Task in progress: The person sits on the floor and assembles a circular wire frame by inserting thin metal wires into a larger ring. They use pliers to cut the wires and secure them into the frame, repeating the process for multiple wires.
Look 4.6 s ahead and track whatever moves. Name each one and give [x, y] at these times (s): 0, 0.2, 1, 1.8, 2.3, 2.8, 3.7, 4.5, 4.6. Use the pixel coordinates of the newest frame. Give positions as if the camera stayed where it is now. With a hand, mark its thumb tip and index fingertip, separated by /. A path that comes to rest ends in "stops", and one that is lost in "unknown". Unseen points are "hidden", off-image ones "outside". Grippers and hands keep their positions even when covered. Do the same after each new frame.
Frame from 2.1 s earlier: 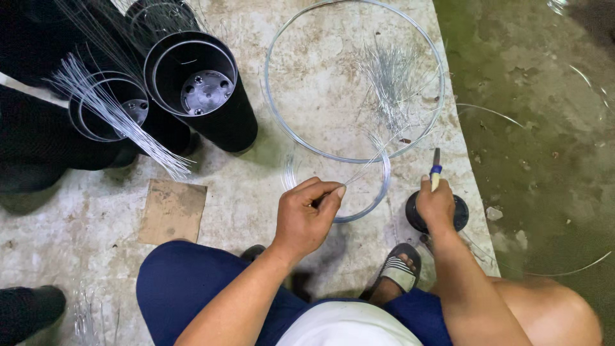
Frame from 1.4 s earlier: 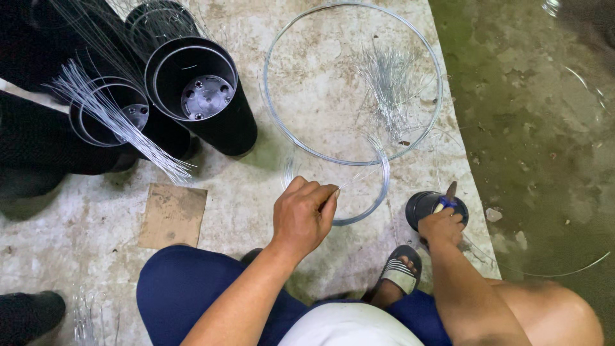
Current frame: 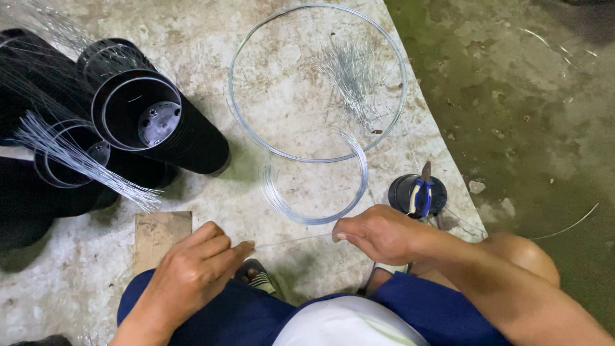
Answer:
thin metal wire: [293, 239] [290, 259] [246, 217] [337, 144] [370, 57] hidden hidden hidden hidden
left hand: [239, 264]/[251, 244] [214, 283]/[221, 264] [189, 245]/[187, 236] [337, 225]/[334, 217] [341, 233]/[335, 218] [333, 211]/[327, 196] [335, 211]/[333, 200] [332, 221]/[330, 207] [329, 223]/[327, 209]
right hand: [346, 238]/[336, 237] [365, 254]/[356, 254] [448, 205]/[438, 207] [344, 198]/[339, 199] [369, 105]/[372, 107] [364, 191]/[372, 193] [361, 206]/[358, 217] [357, 191]/[358, 200] [355, 190]/[353, 199]

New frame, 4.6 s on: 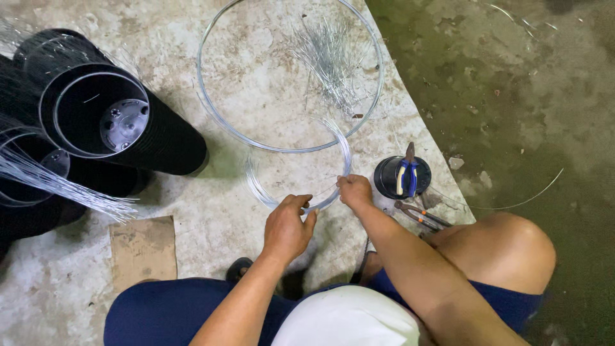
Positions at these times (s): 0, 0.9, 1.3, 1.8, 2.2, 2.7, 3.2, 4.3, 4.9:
long curved metal wire: hidden [289, 216] [421, 169] [342, 230] [336, 262] [316, 293] [306, 257] [283, 234] [284, 220]
left hand: [315, 213]/[312, 198] [323, 219]/[329, 207] [277, 198]/[264, 179] [246, 186]/[231, 177] [249, 177]/[254, 167] [270, 184]/[277, 175] [288, 191]/[293, 185] [266, 186]/[275, 184] [210, 202]/[219, 199]
right hand: [338, 177]/[337, 185] [366, 168]/[358, 158] [441, 136]/[435, 121] [419, 160]/[410, 145] [382, 190]/[373, 171] [331, 221]/[321, 216] [310, 218]/[304, 199] [290, 244]/[289, 234] [330, 219]/[332, 213]

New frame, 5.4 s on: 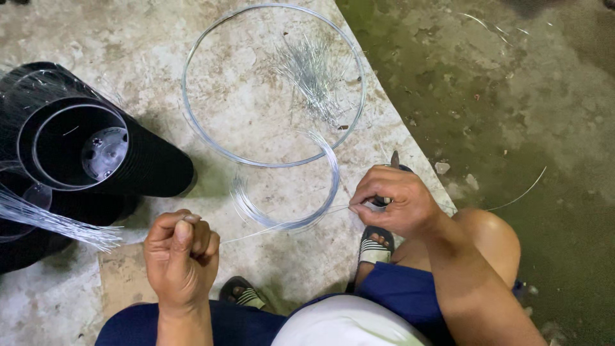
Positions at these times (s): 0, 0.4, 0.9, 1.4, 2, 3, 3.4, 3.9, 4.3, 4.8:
long curved metal wire: [286, 225] [285, 226] [278, 218] [262, 195] [304, 223] [309, 224] [313, 229] [298, 220] [303, 220] [297, 216]
left hand: [181, 230]/[191, 222] [181, 233]/[189, 228] [173, 218]/[183, 218] [302, 220]/[294, 208] [304, 226]/[306, 221] [306, 225]/[308, 226] [311, 229]/[308, 241] [312, 236]/[310, 239] [314, 237]/[311, 247] [309, 237]/[308, 239]
right hand: [355, 209]/[358, 204] [356, 207]/[361, 202] [344, 213]/[344, 210] [323, 209]/[325, 210] [314, 229]/[313, 227] [317, 224]/[314, 224] [323, 236]/[320, 227] [332, 230]/[325, 233] [325, 239]/[324, 238] [332, 240]/[321, 227]

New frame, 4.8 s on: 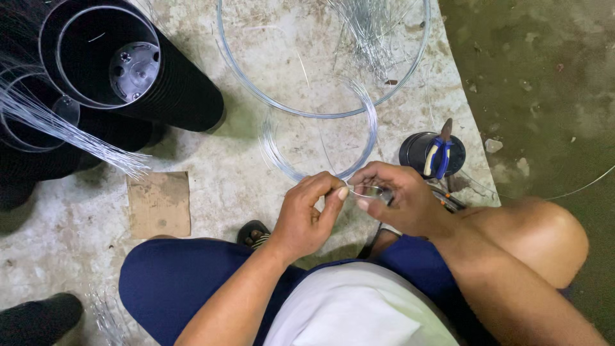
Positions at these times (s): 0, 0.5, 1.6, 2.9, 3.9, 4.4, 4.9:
long curved metal wire: [332, 171] [347, 190] [353, 197] [342, 175] [258, 159] [238, 154] [283, 155]
straight metal wire: hidden hidden hidden hidden hidden [150, 150] [338, 173]
left hand: [341, 195]/[339, 197] [343, 198]/[343, 195] [347, 203]/[351, 198] [334, 182]/[339, 178] [253, 169]/[255, 155] [238, 171]/[239, 156] [280, 160]/[280, 155]
right hand: [365, 203]/[356, 187] [357, 195]/[354, 196] [359, 203]/[359, 198] [351, 178]/[348, 178] [224, 156]/[224, 148] [179, 159]/[185, 158] [348, 177]/[347, 174]

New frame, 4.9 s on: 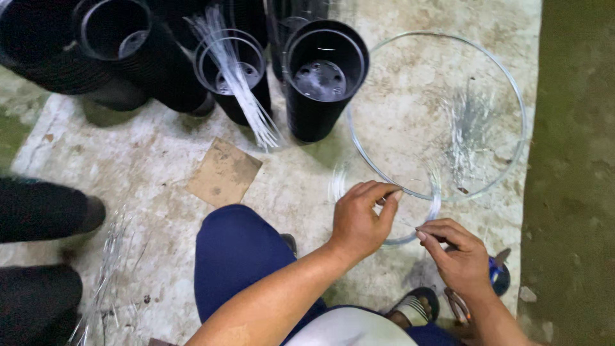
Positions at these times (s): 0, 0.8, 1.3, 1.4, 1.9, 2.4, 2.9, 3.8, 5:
long curved metal wire: [402, 193] [423, 215] [414, 217] [418, 217] [423, 215] [422, 218] [424, 220] [424, 224] [424, 218]
straight metal wire: [413, 229] [422, 217] [429, 216] [431, 216] [437, 215] [433, 216] [433, 218] [425, 228] [428, 222]
left hand: [398, 196]/[397, 191] [420, 217]/[421, 211] [418, 219]/[418, 214] [421, 221]/[421, 213] [420, 219]/[429, 210] [423, 224]/[431, 215] [425, 226]/[432, 218] [418, 220]/[418, 217] [420, 219]/[418, 216]
right hand: [423, 237]/[422, 233] [434, 217]/[431, 211] [436, 215]/[434, 216] [439, 215]/[437, 216] [449, 217]/[438, 216] [440, 219]/[434, 218] [435, 221]/[432, 217] [427, 235]/[434, 228] [430, 230]/[434, 223]

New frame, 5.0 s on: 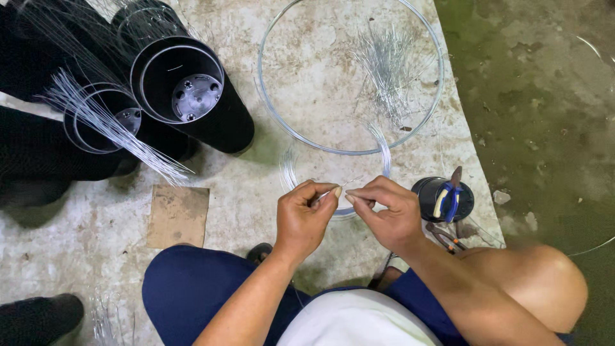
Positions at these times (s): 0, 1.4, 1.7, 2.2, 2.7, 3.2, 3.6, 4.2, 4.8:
long curved metal wire: [342, 192] [342, 199] [341, 197] [347, 208] [361, 228] [348, 206] [347, 202] [346, 204] [352, 211]
straight metal wire: [347, 194] [346, 200] [346, 199] [350, 209] [373, 232] [352, 206] [351, 202] [350, 205] [357, 212]
left hand: [338, 194]/[338, 192] [339, 200]/[340, 198] [339, 198]/[338, 193] [346, 210]/[343, 206] [353, 235]/[356, 232] [347, 209]/[347, 206] [343, 205]/[343, 201] [343, 212]/[346, 201] [345, 215]/[348, 212]
right hand: [351, 201]/[351, 194] [353, 203]/[348, 203] [350, 204]/[348, 200] [357, 212]/[356, 204] [366, 224]/[365, 228] [358, 209]/[352, 209] [357, 204]/[352, 207] [357, 211]/[350, 210] [360, 219]/[359, 201]

